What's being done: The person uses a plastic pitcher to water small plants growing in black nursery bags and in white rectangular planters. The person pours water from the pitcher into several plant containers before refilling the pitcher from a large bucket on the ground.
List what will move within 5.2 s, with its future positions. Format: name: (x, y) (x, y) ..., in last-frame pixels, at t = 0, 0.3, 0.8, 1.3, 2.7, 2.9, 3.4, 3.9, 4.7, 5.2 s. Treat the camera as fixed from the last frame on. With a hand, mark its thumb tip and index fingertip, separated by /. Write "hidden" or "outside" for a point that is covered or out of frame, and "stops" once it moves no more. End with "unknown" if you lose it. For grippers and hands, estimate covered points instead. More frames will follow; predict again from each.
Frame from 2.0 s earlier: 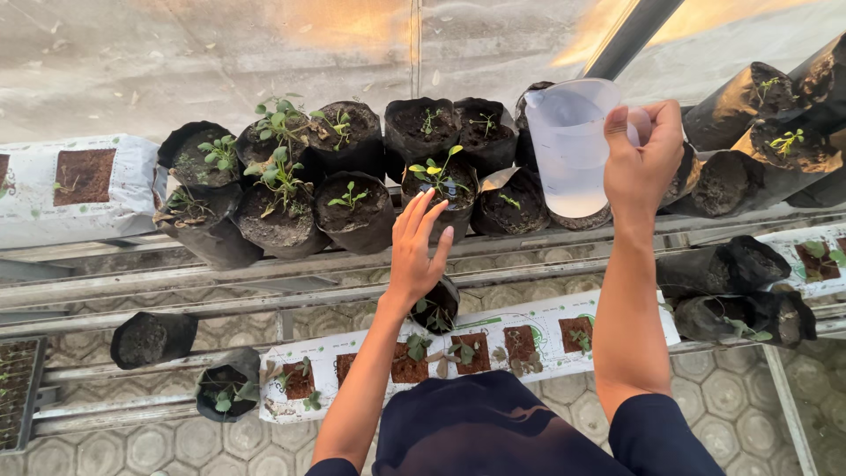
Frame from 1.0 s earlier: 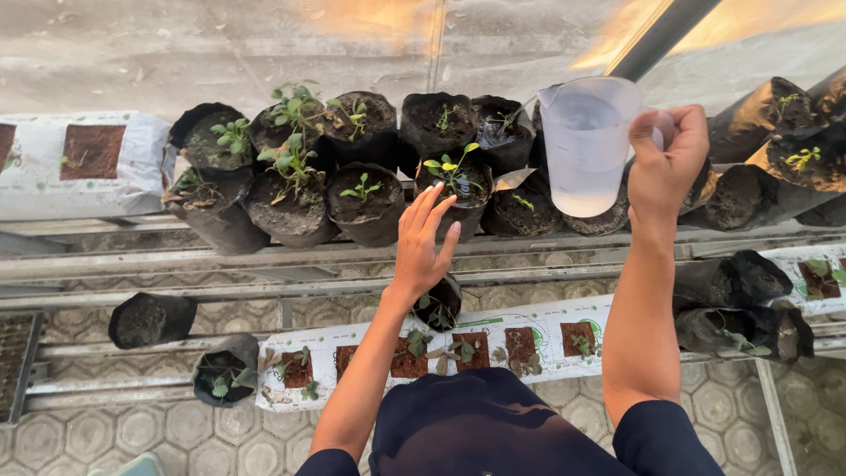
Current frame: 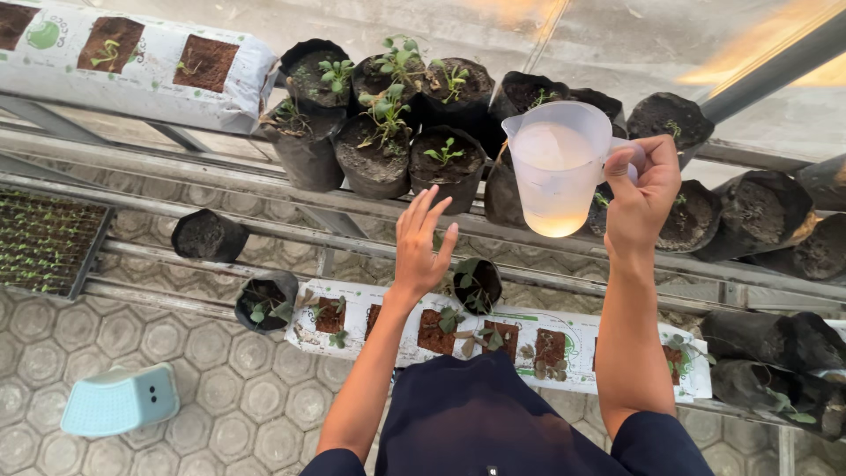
translucent plastic pitcher: (558, 167) (547, 172) (534, 179) (531, 183) (531, 196) (532, 196) (534, 189) (521, 197) (509, 214) (513, 189)
left hand: (454, 227)/(447, 198) (435, 222)/(424, 195) (434, 219)/(423, 193) (429, 212)/(418, 185) (427, 219)/(417, 192) (431, 218)/(422, 190) (436, 223)/(424, 195) (419, 219)/(409, 189) (410, 214)/(405, 185) (409, 203)/(404, 175)
right hand: (619, 150)/(627, 158) (601, 154)/(611, 160) (570, 153)/(588, 160) (557, 153)/(580, 161) (577, 183)/(590, 190) (577, 183)/(590, 189) (580, 174)/(590, 179) (553, 178)/(572, 185) (530, 193)/(556, 203) (556, 174)/(571, 183)

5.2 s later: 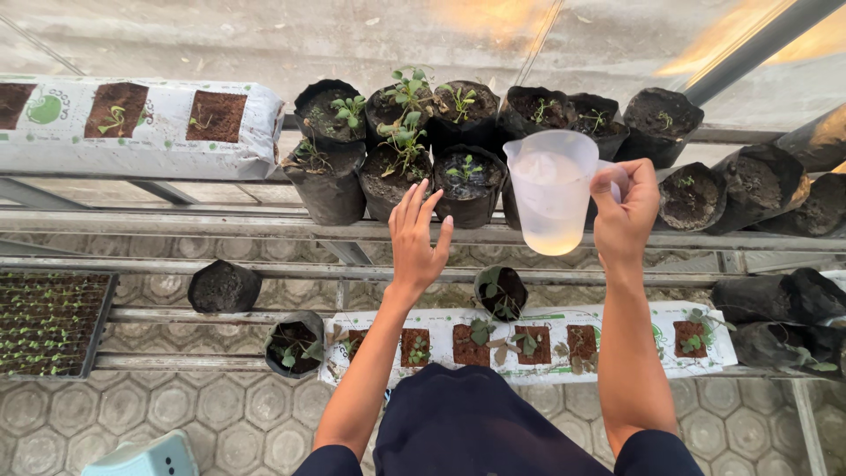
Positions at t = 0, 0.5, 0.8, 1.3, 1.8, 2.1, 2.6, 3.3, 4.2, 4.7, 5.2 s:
translucent plastic pitcher: (553, 190) (565, 137) (567, 119) (567, 116) (568, 118) (567, 121) (566, 119) (548, 120) (547, 124) (517, 105) (486, 102)
left hand: (448, 219)/(438, 192) (447, 199)/(436, 170) (446, 188)/(435, 160) (446, 185)/(435, 158) (448, 187)/(436, 158) (448, 187)/(437, 159) (450, 188)/(439, 160) (435, 190)/(422, 162) (434, 188)/(421, 161) (423, 187)/(411, 159) (401, 186)/(386, 160)
right hand: (596, 170)/(609, 178) (610, 99)/(627, 115) (603, 66)/(624, 88) (594, 62)/(621, 82) (592, 64)/(619, 83) (589, 66)/(617, 86) (602, 66)/(624, 90) (586, 68)/(608, 90) (568, 72)/(596, 87) (559, 57)/(577, 75) (500, 47)/(530, 61)

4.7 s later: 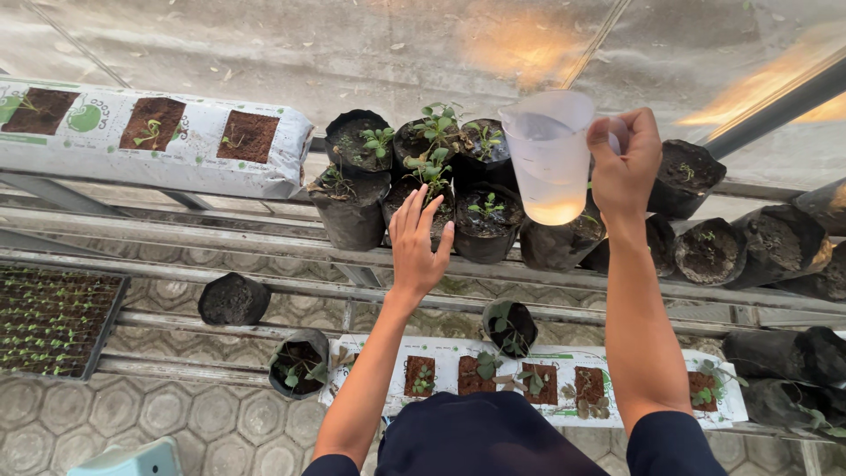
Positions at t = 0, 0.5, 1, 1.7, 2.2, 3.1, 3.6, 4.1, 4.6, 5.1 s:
translucent plastic pitcher: (549, 156) (519, 151) (515, 156) (515, 157) (519, 152) (503, 217) (505, 227) (500, 230) (484, 214) (453, 206)
left hand: (449, 224)/(439, 196) (427, 222)/(414, 195) (425, 221)/(413, 195) (425, 221)/(413, 195) (428, 224)/(415, 198) (414, 246)/(390, 214) (413, 248)/(389, 216) (410, 253)/(387, 221) (397, 258)/(372, 227) (375, 256)/(349, 226)
right hand: (594, 117)/(610, 133) (537, 102)/(565, 117) (527, 104)/(558, 121) (523, 106)/(554, 121) (555, 113)/(571, 128) (516, 184)/(544, 191) (510, 190)/(541, 196) (506, 194)/(536, 201) (504, 184)/(532, 191) (468, 171)/(498, 178)

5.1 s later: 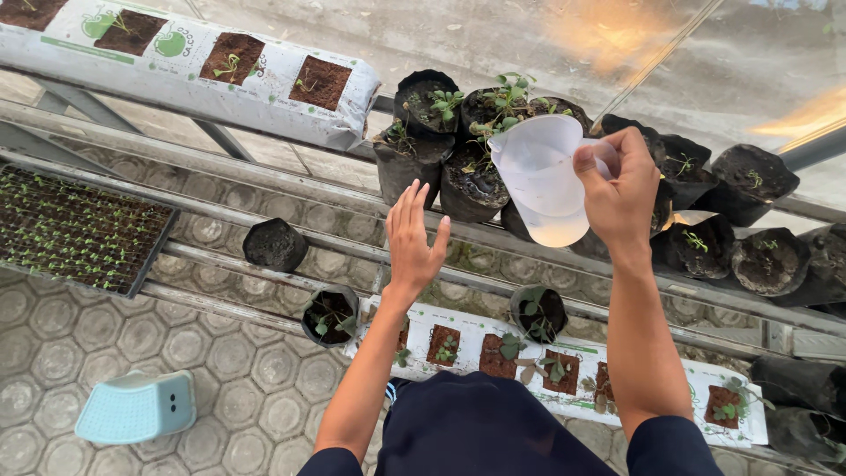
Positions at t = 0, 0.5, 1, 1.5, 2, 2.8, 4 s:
translucent plastic pitcher: (543, 178) (507, 165) (500, 168) (499, 167) (502, 134) (498, 126) (503, 121)
left hand: (445, 219)/(424, 186) (424, 211)/(402, 177) (417, 207)/(395, 173) (417, 204)/(395, 170) (417, 199)/(395, 166) (415, 191)/(393, 160) (418, 192)/(397, 160)
right hand: (571, 143)/(596, 155) (526, 125)/(555, 136) (504, 125)/(538, 136) (506, 125)/(538, 135) (530, 87)/(557, 105) (506, 72)/(536, 88) (504, 65)/(536, 79)

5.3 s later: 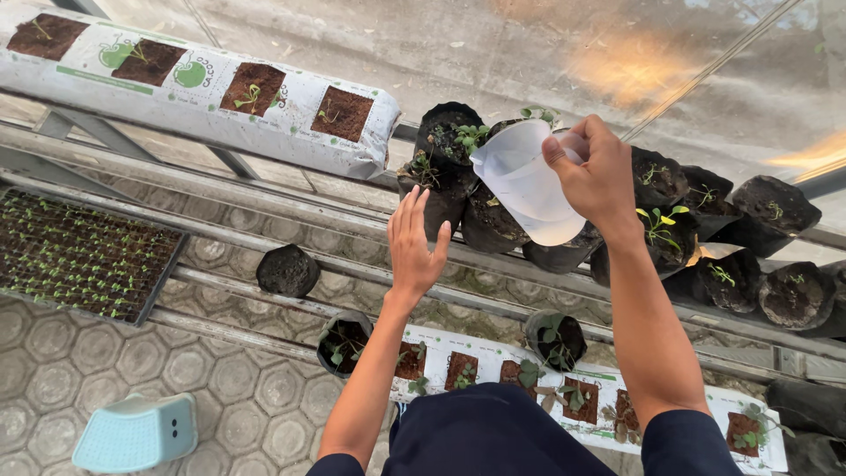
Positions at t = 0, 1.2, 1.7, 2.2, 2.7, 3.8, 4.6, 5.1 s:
translucent plastic pitcher: (530, 181) (528, 189) (535, 155) (539, 155) (541, 155) (544, 149) (607, 174) (619, 191)
left hand: (446, 225)/(424, 191) (446, 225)/(423, 193) (447, 223)/(425, 190) (446, 220)/(424, 188) (447, 218)/(426, 186) (450, 220)/(430, 187) (476, 225)/(461, 192) (488, 228)/(473, 194)
right hand: (540, 140)/(568, 148) (540, 147)/(566, 153) (558, 110)/(586, 126) (548, 102)/(578, 115) (545, 100)/(576, 113) (557, 98)/(588, 115) (627, 126)/(656, 143) (633, 142)/(664, 158)

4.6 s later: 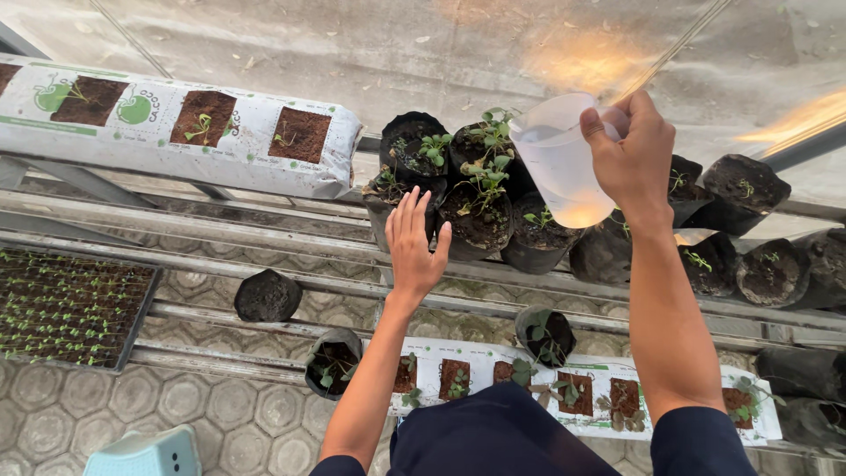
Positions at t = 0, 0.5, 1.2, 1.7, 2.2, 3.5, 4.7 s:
translucent plastic pitcher: (564, 160) (579, 175) (571, 174) (586, 169) (630, 193) (634, 200) (562, 262)
left hand: (445, 225)/(426, 193) (457, 226)/(438, 194) (455, 225)/(437, 193) (460, 225)/(441, 193) (480, 229)/(465, 194) (485, 233)/(470, 198) (445, 265)/(435, 234)
right hand: (577, 110)/(609, 124) (586, 125)/(619, 138) (573, 127)/(605, 137) (623, 121)/(649, 141) (659, 142)/(688, 164) (658, 152)/(686, 171) (562, 227)/(595, 230)

